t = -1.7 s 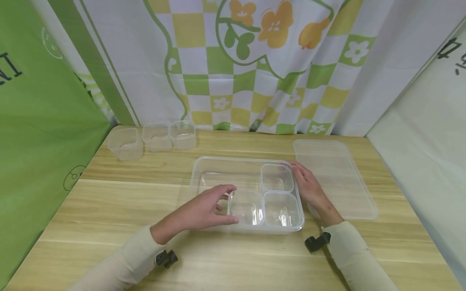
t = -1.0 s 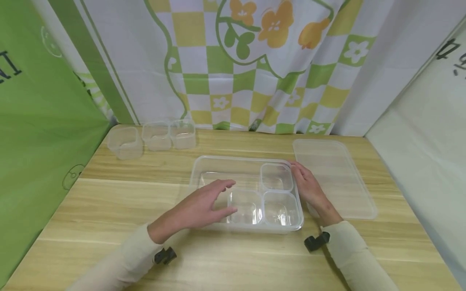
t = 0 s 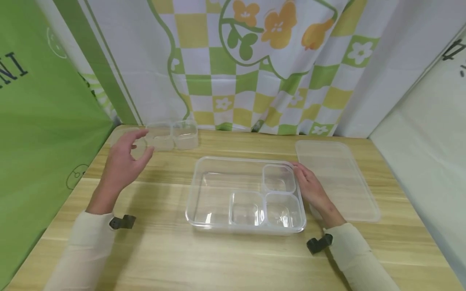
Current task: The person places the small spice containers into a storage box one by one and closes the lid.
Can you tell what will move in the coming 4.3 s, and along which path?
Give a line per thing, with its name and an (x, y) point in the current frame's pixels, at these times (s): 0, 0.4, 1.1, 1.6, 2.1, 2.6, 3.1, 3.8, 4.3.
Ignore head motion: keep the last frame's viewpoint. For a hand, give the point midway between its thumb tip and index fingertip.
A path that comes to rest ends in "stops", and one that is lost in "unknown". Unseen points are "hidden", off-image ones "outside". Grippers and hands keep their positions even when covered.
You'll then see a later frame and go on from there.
small clear plastic container: (130, 141) (130, 141) (129, 142) (129, 142) (131, 144) (132, 146) (134, 148) (135, 148) (142, 146)
left hand: (156, 140) (140, 139) (125, 136) (125, 138) (126, 140) (129, 143) (129, 144) (130, 143) (140, 141)

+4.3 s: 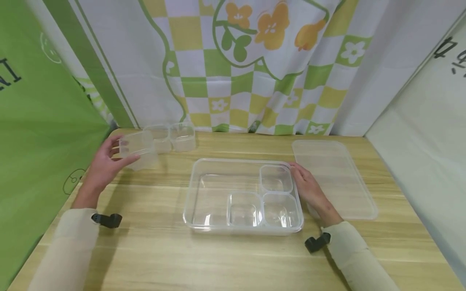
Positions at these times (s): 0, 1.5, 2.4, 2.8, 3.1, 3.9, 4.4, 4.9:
small clear plastic container: (138, 150) (200, 155) (231, 168) (238, 171) (242, 175) (245, 179) stops
left hand: (137, 145) (197, 151) (229, 166) (235, 168) (239, 170) (243, 175) stops

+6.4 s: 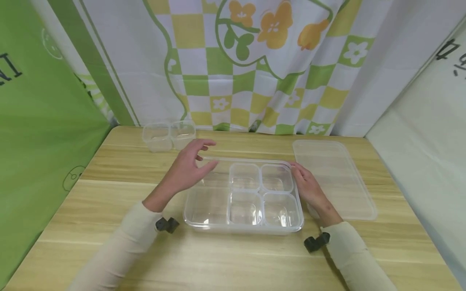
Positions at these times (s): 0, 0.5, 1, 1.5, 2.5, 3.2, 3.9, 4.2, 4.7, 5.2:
left hand: (220, 153) (182, 139) (156, 132) (139, 128) (147, 136) (154, 132) (155, 133) (153, 134) (149, 135) (148, 135)

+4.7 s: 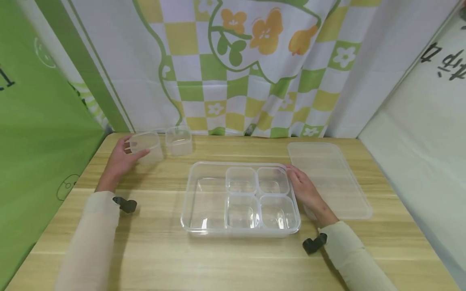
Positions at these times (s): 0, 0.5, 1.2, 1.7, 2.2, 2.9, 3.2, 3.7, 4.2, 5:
small clear plastic container: (147, 148) (147, 147) (160, 148) (174, 155) (186, 167) (200, 191) (203, 199) (204, 202) (205, 206) (205, 208)
left hand: (145, 141) (144, 141) (158, 145) (171, 154) (184, 164) (198, 188) (201, 195) (202, 198) (203, 201) (204, 202)

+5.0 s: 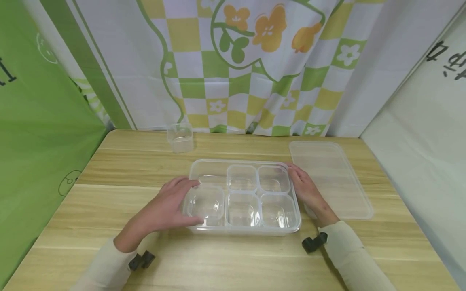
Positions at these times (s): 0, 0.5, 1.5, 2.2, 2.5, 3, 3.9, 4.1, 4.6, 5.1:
left hand: (205, 200) (206, 203) (206, 204) (202, 191) (189, 172) (174, 145) (179, 133) stops

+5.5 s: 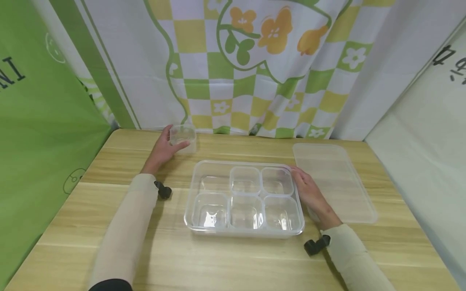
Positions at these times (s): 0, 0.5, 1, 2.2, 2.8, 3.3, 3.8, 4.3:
small clear plastic container: (183, 139) (182, 140) (184, 141) (202, 157) (207, 166) (210, 170) (211, 173) (212, 176)
left hand: (184, 133) (183, 133) (184, 134) (202, 152) (207, 162) (211, 166) (212, 169) (214, 171)

